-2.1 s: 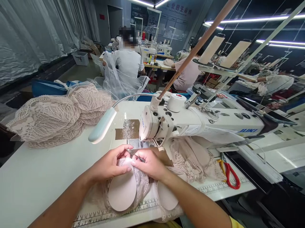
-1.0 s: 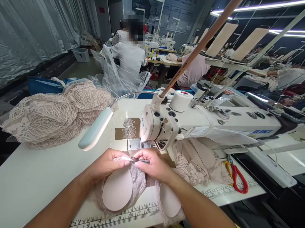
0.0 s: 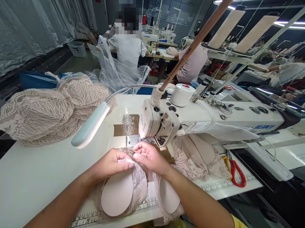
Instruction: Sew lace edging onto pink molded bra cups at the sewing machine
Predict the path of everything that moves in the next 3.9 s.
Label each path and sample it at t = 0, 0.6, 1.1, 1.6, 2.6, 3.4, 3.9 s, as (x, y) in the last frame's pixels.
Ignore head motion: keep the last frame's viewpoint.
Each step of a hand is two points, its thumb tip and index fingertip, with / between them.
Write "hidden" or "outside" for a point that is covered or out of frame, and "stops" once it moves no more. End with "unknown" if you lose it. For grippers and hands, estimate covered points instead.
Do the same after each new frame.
metal thread snips: (133, 154) (137, 156) (137, 153) (139, 153) (141, 158) (134, 159) (170, 166)
pink bra cup with lace: (120, 191) (124, 185) (125, 183) (126, 181) (122, 187) (119, 187) (118, 186)
left hand: (135, 164)/(130, 171) (119, 156)/(112, 164) (128, 160)/(125, 166) (128, 161)/(129, 164) (130, 165)/(130, 158) (130, 160)/(124, 167) (125, 160)/(123, 161)
right hand: (133, 158)/(132, 151) (135, 162)/(133, 166) (135, 159)/(135, 163) (129, 160)/(135, 162) (132, 164)/(131, 165) (133, 162)/(132, 160) (166, 173)/(164, 157)

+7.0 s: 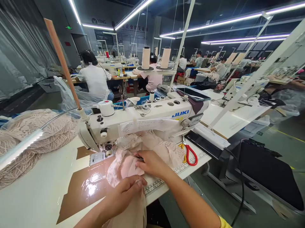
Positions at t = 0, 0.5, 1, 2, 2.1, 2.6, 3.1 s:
metal thread snips: (138, 158) (154, 142) (133, 167) hidden hidden (133, 162) (133, 162)
pink bra cup with lace: (131, 212) (80, 225) outside outside outside (89, 218) outside
pink bra cup with lace: (125, 168) (91, 178) (42, 192) (51, 193) (51, 193) (51, 193) (67, 195)
right hand: (136, 164)/(132, 156) (156, 145)/(153, 132) (124, 170)/(121, 161) (117, 167)/(116, 168) (111, 179)/(108, 174) (91, 200)/(94, 198) (88, 200)/(93, 189)

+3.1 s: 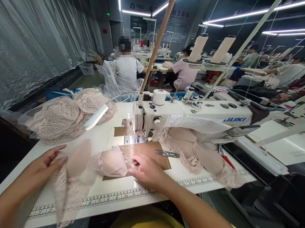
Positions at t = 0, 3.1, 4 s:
pink bra cup with lace: (74, 177) (61, 167) (61, 167)
pink bra cup with lace: (113, 162) (135, 211) (137, 195)
left hand: (64, 157)/(65, 148) (117, 223)/(125, 172) (133, 181)/(133, 190)
right hand: (129, 172)/(131, 165) (136, 208)/(140, 208) (144, 178)/(135, 176)

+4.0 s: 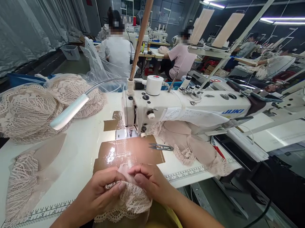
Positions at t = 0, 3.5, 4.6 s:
pink bra cup with lace: (128, 198) (119, 193) (121, 195)
right hand: (136, 179)/(127, 176) (128, 207)/(127, 199) (121, 191)/(127, 192)

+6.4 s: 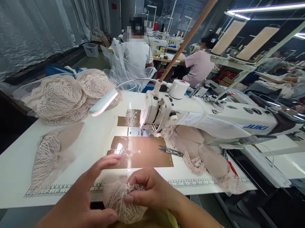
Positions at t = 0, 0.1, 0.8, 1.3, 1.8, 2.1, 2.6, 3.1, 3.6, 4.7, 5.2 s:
pink bra cup with lace: (125, 199) (120, 199) (124, 186) (125, 186) (128, 189) (131, 190) (134, 189) (130, 159) (128, 140) (133, 135) (134, 132)
left hand: (113, 206)/(116, 167) (119, 199)/(121, 175) (125, 180)/(126, 183) (125, 172)/(121, 183) (130, 175)/(124, 181) (131, 188)/(129, 178) (133, 176)/(128, 183) unknown
right hand: (128, 202)/(131, 196) (124, 202)/(127, 198) (129, 180)/(132, 182) (129, 174)/(131, 173) (131, 176)/(132, 180) (134, 176)/(136, 180) (134, 175)/(137, 178) (165, 150)/(162, 152) (149, 145)/(143, 147) (149, 144)/(142, 137) (151, 145)/(142, 137)

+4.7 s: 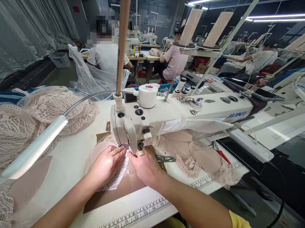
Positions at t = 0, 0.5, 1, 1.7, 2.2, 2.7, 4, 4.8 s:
pink bra cup with lace: (21, 193) (21, 193) (21, 193) outside outside (174, 182) (120, 225) (115, 219)
pink bra cup with lace: (109, 163) (109, 158) (96, 161) (63, 189) (63, 189) (20, 201) (21, 206) (21, 206)
left hand: (123, 157)/(125, 160) (121, 153)/(123, 156) (118, 153)/(120, 144) outside (67, 218)/(80, 200) (76, 224)/(73, 186) outside/(108, 220) outside/(123, 204)
right hand: (136, 159)/(128, 153) (139, 160)/(128, 152) (138, 159)/(127, 154) (127, 176)/(121, 166) outside/(99, 222) outside (135, 190)/(136, 184) (132, 203)/(139, 206)

